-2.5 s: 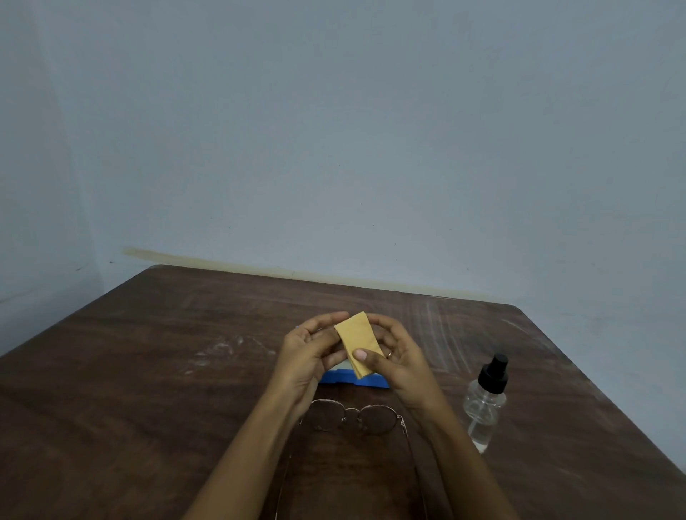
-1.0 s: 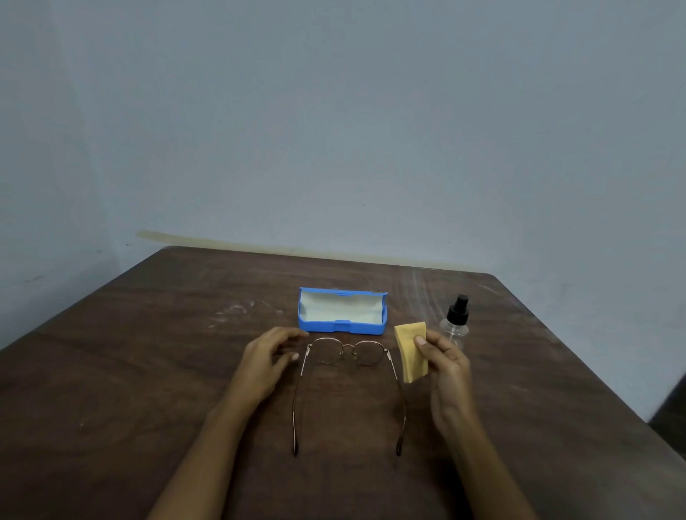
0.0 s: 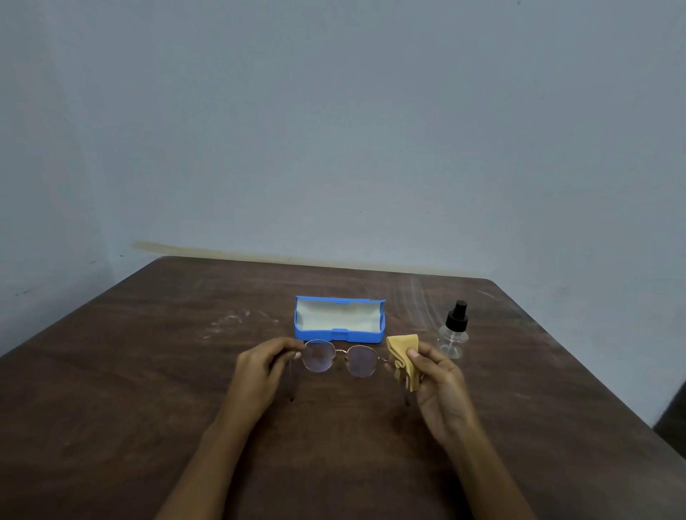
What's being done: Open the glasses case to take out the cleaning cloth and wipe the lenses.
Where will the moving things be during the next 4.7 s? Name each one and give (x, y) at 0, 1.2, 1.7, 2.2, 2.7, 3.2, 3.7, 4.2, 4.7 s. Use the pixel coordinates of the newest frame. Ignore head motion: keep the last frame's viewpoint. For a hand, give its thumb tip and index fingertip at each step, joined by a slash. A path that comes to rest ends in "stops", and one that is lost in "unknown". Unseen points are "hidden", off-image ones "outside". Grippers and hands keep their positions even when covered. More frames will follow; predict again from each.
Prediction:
yellow cleaning cloth: (404, 357) (325, 348) (323, 344) (318, 345) (312, 344) (314, 347) (312, 343) (320, 351) (315, 341)
metal-framed glasses: (341, 356) (328, 365) (334, 346) (333, 342) (331, 343) (333, 343) (332, 346) (332, 346) (330, 338)
left hand: (293, 353)/(306, 348) (301, 351)/(297, 359) (294, 341)/(289, 351) (297, 341)/(289, 353) (288, 340)/(287, 352) (284, 346)/(291, 354) (283, 343)/(289, 349) (280, 346)/(287, 352) (285, 343)/(292, 350)
right hand: (406, 352)/(398, 342) (321, 355)/(318, 347) (322, 353)/(319, 351) (299, 399)/(304, 369) (301, 355)/(305, 354) (301, 397)/(300, 381) (307, 354)/(302, 354) (305, 405)/(303, 385) (301, 370)/(302, 359)

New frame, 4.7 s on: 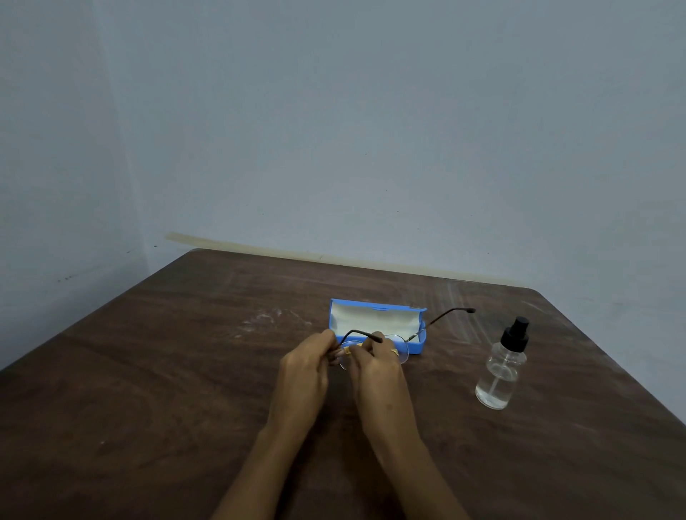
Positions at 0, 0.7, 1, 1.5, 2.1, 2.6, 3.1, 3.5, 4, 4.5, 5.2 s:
yellow cleaning cloth: (353, 350) (352, 359) (355, 362) (405, 353) (395, 351) (390, 361) (397, 362) (399, 357) (391, 362) (389, 365) (393, 357)
metal-framed glasses: (371, 348) (374, 358) (371, 357) (368, 354) (376, 356) (366, 361) (364, 359) (374, 358) (366, 365) (361, 362) (370, 358)
left hand: (325, 353)/(333, 362) (317, 352)/(325, 361) (313, 353)/(320, 359) (315, 348)/(320, 357) (314, 357)/(326, 363) (311, 348)/(317, 359) (309, 348)/(315, 359) (316, 351)/(326, 359) (315, 345)/(316, 359) (311, 343)/(312, 356) (317, 349)/(322, 356)
right hand: (337, 379)/(339, 368) (350, 384)/(337, 372) (354, 390)/(344, 385) (405, 350)/(403, 339) (387, 355)/(391, 358) (376, 366)/(381, 365) (389, 364)/(390, 363) (386, 356)/(394, 368) (382, 362)/(374, 347) (391, 373)/(388, 365) (388, 367)/(384, 367)

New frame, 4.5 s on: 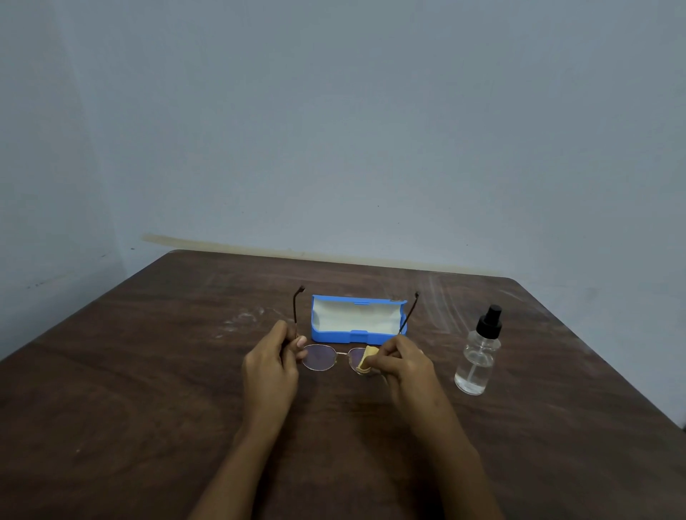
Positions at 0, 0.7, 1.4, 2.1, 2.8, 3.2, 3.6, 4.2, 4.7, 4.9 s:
yellow cleaning cloth: (370, 357) (373, 349) (373, 357) (405, 349) (405, 365) (409, 370) (405, 376) (403, 355) (325, 340) (312, 328)
metal-framed glasses: (342, 356) (350, 351) (343, 358) (342, 348) (348, 357) (351, 359) (349, 365) (328, 335) (328, 327) (330, 329)
left hand: (292, 339)/(293, 352) (297, 345)/(302, 352) (294, 341)/(294, 354) (295, 333)/(292, 349) (305, 334)/(306, 340) (308, 333)/(308, 348) (295, 332)/(295, 367) (276, 328)/(287, 357) stops
right hand: (372, 365)/(369, 357) (369, 359)/(365, 359) (373, 356)/(371, 359) (416, 332)/(409, 325) (396, 338)/(393, 335) (397, 339)/(394, 346) (392, 339)/(385, 345) (403, 331)/(401, 329) (328, 336)/(321, 317) (312, 338)/(304, 316)

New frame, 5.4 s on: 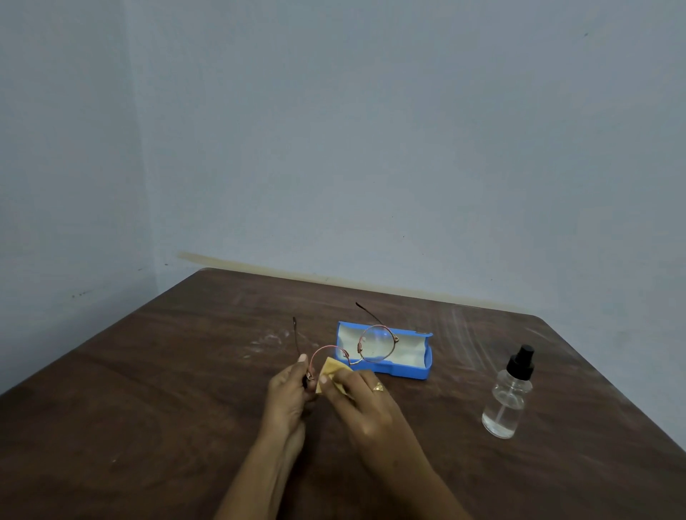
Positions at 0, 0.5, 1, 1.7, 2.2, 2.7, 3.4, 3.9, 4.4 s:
yellow cleaning cloth: (333, 372) (343, 355) (338, 375) (327, 370) (393, 342) (371, 360) (382, 340) (371, 364) (391, 347)
left hand: (307, 352)/(317, 369) (306, 350)/(314, 373) (304, 352)/(311, 373) (307, 352)/(317, 371) (301, 351)/(307, 372) stops
right hand: (336, 392)/(327, 371) (343, 372)/(338, 352) (342, 390)/(331, 373) (331, 387)/(322, 370) (395, 362)/(389, 338) (373, 378)/(363, 357) (381, 352)/(375, 342) (374, 383)/(362, 366) (388, 361)/(384, 349)

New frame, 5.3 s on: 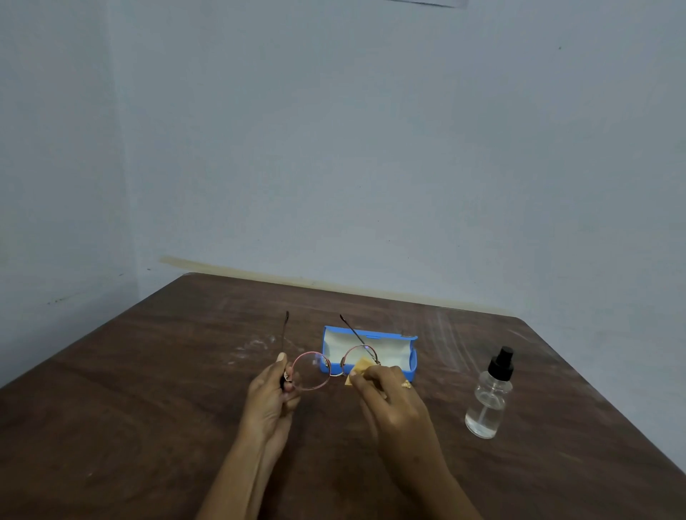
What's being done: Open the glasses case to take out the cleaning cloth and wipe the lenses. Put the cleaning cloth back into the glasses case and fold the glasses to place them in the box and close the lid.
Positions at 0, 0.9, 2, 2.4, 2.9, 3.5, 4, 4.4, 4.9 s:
yellow cleaning cloth: (361, 371) (412, 376) (475, 458) (481, 460) (487, 462) (496, 466) stops
metal-framed glasses: (336, 368) (338, 372) (362, 405) (360, 404) (362, 407) (368, 413) (370, 412) stops
left hand: (286, 353)/(289, 373) (288, 353)/(288, 373) (315, 360)/(320, 387) (313, 359)/(315, 387) (317, 361)/(317, 395) (326, 369)/(321, 388) (328, 371)/(331, 382) (326, 379)/(337, 376) (329, 374)/(342, 358)
right hand: (361, 385)/(355, 375) (416, 365)/(415, 353) (478, 443)/(480, 424) (411, 390)/(400, 398) (405, 392)/(404, 380) (409, 388)/(410, 373) (399, 398)/(392, 380) (405, 401)/(396, 387) (408, 403)/(395, 387)

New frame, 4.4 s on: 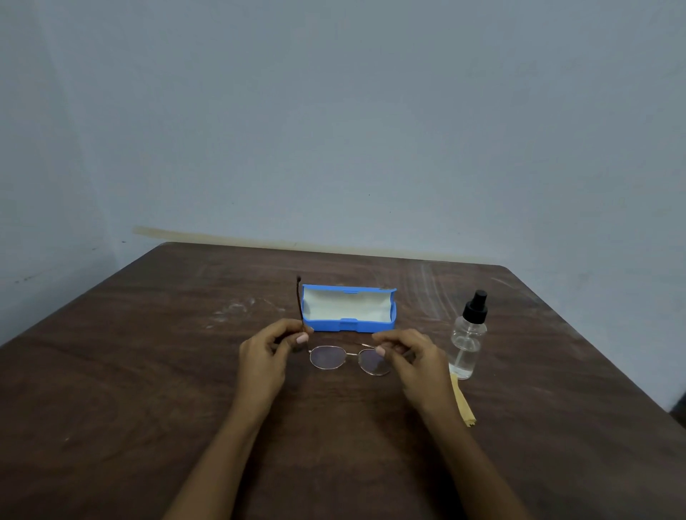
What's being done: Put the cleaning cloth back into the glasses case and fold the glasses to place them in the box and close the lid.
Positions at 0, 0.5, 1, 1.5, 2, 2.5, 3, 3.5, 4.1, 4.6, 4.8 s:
metal-framed glasses: (353, 357) (348, 360) (343, 364) (346, 365) (351, 359) (349, 351) (349, 350) (344, 344) (345, 349) (338, 344) (339, 346)
left hand: (301, 335)/(311, 331) (302, 330)/(313, 313) (288, 343)/(321, 317) (318, 344)/(325, 331) (320, 342)/(323, 336) (292, 331)/(311, 324) (294, 344)/(310, 329) (299, 343)/(304, 327) (298, 344)/(302, 337) (290, 342)/(293, 340) (291, 341)/(296, 341)
right hand: (380, 350)/(370, 338) (384, 352)/(370, 338) (380, 357)/(366, 342) (379, 355)/(373, 341) (377, 355)/(376, 340) (378, 355)/(377, 343) (382, 352)/(380, 341) (390, 350)/(388, 337) (385, 348)/(383, 344) (386, 349)/(379, 340) (384, 351)/(379, 346)

